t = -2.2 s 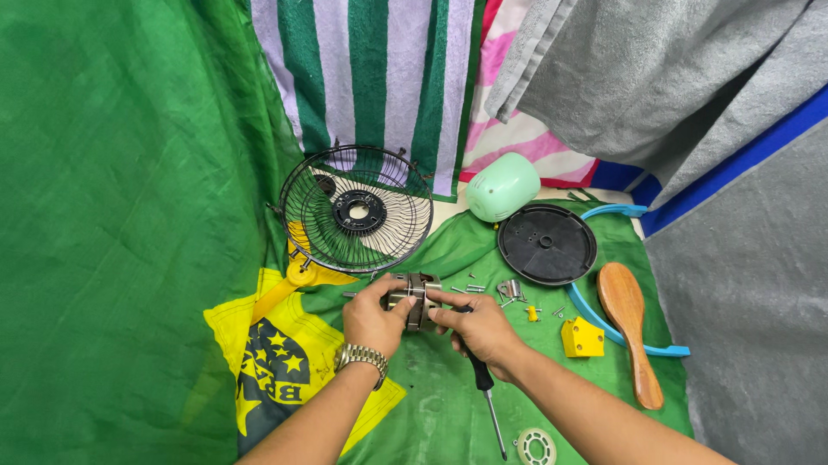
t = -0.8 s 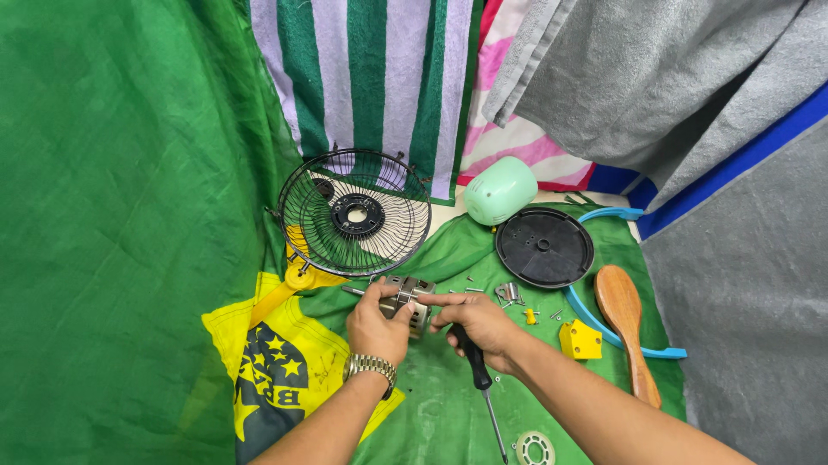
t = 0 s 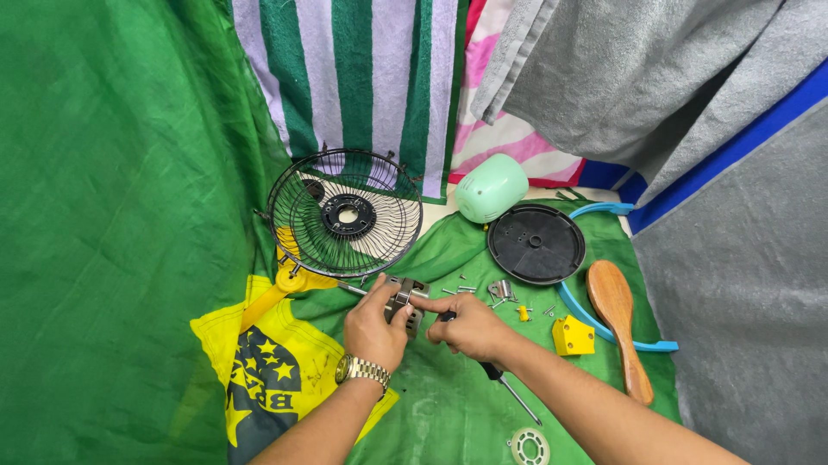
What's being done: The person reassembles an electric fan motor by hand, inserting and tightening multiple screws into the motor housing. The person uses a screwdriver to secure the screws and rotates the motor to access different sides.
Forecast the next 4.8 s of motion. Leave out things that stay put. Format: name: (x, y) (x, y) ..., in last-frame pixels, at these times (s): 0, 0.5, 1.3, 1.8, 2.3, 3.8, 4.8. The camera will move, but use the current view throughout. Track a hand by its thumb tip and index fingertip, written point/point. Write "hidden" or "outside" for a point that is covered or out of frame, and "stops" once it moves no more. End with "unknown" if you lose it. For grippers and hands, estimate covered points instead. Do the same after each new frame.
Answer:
black-handled screwdriver: (495, 373) (492, 373) (485, 375) (482, 375) (480, 361) (434, 301) (483, 303)
left hand: (408, 310)/(396, 287) (408, 309)/(382, 285) (405, 306)/(368, 294) (407, 304)/(374, 292) (416, 310)/(386, 293) stops
right hand: (431, 337)/(408, 300) (428, 334)/(405, 299) (423, 333)/(401, 298) (419, 320)/(403, 294) (419, 304)/(421, 301) (418, 304)/(424, 300) (536, 277)/(527, 281)

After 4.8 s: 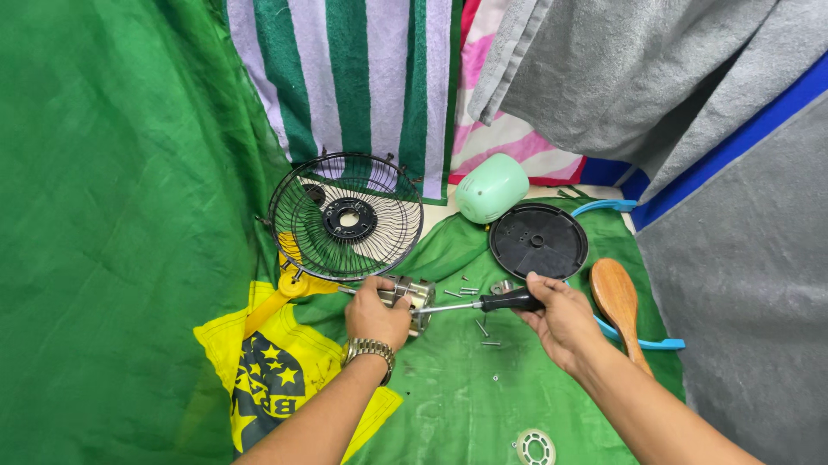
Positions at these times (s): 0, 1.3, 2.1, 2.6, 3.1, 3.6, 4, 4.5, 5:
right hand: (537, 276)/(528, 280) (543, 281)/(539, 288) (539, 282)/(541, 290) (528, 302)/(532, 319) (531, 302)/(529, 301) (523, 294)/(528, 316) (519, 301)/(525, 322) (521, 307)/(530, 301) (513, 314)/(521, 305)

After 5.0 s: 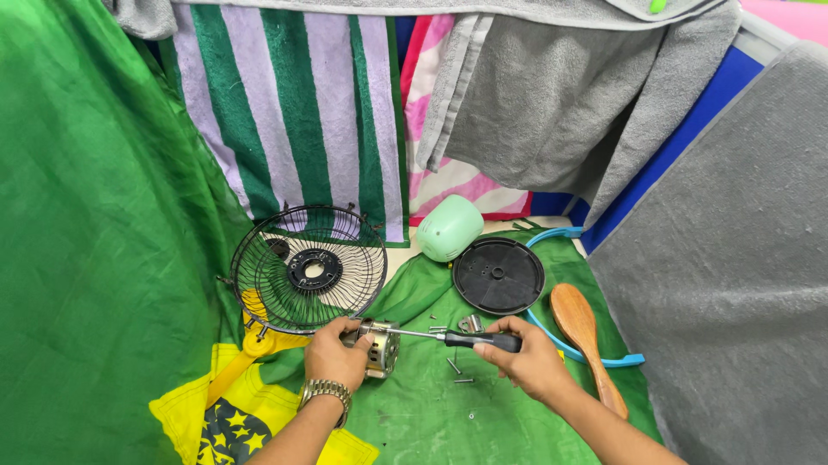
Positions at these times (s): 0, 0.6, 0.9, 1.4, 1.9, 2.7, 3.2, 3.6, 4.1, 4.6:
right hand: (478, 349)/(486, 340) (486, 333)/(486, 330) (489, 323)/(494, 350) (486, 335)/(494, 331) (485, 332)/(492, 343) (484, 340)/(487, 340) (488, 328)/(489, 333) (488, 326)/(492, 330) (477, 324)/(487, 314) (479, 321)/(490, 332)

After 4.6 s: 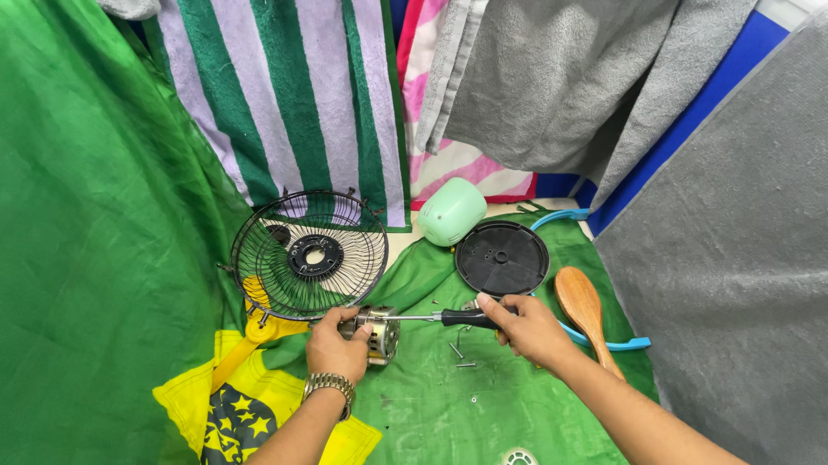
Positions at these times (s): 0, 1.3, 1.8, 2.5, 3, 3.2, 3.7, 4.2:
right hand: (479, 308)/(490, 318) (480, 333)/(483, 325) (479, 339)/(481, 327) (479, 335)/(482, 332) (479, 338)/(485, 337) (478, 340)/(487, 341) (478, 345)/(488, 342) (485, 333)/(495, 317)

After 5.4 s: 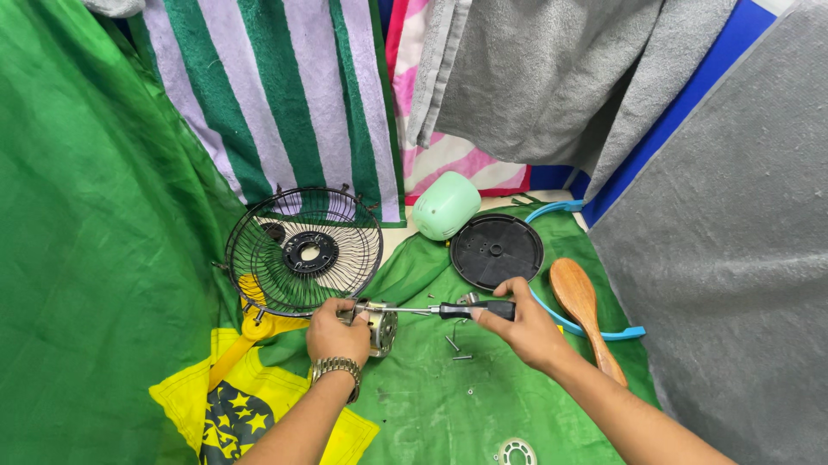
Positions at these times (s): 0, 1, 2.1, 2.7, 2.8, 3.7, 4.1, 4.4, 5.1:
right hand: (476, 310)/(494, 307) (466, 314)/(484, 311) (471, 314)/(484, 331) (472, 305)/(484, 316) (471, 313)/(485, 298) (478, 309)/(490, 313) (473, 307)/(484, 317) (475, 305)/(487, 328) (473, 299)/(492, 325)

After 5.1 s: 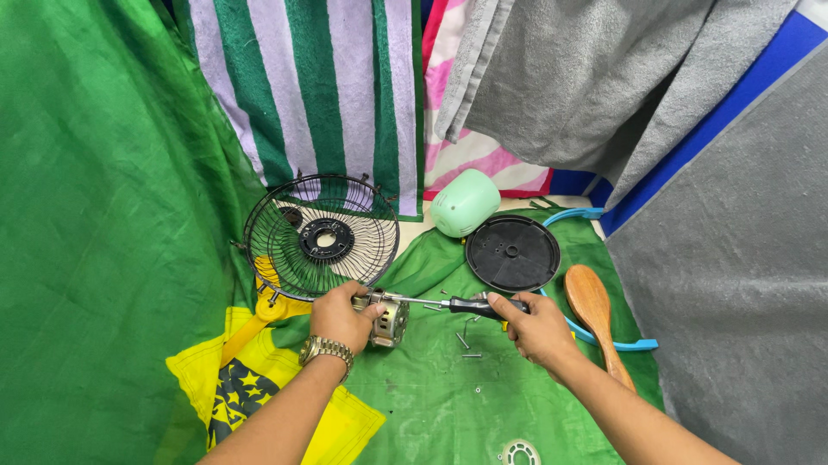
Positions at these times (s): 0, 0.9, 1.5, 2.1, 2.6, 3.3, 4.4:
black-handled screwdriver: (453, 304) (451, 305) (451, 302) (452, 301) (455, 302) (454, 302) (462, 319)
right hand: (490, 296)/(507, 324) (490, 304)/(499, 316) (491, 311)/(500, 307) (489, 307)/(496, 311) (493, 297)/(500, 316) (490, 298)/(503, 307) (489, 330)/(494, 330)

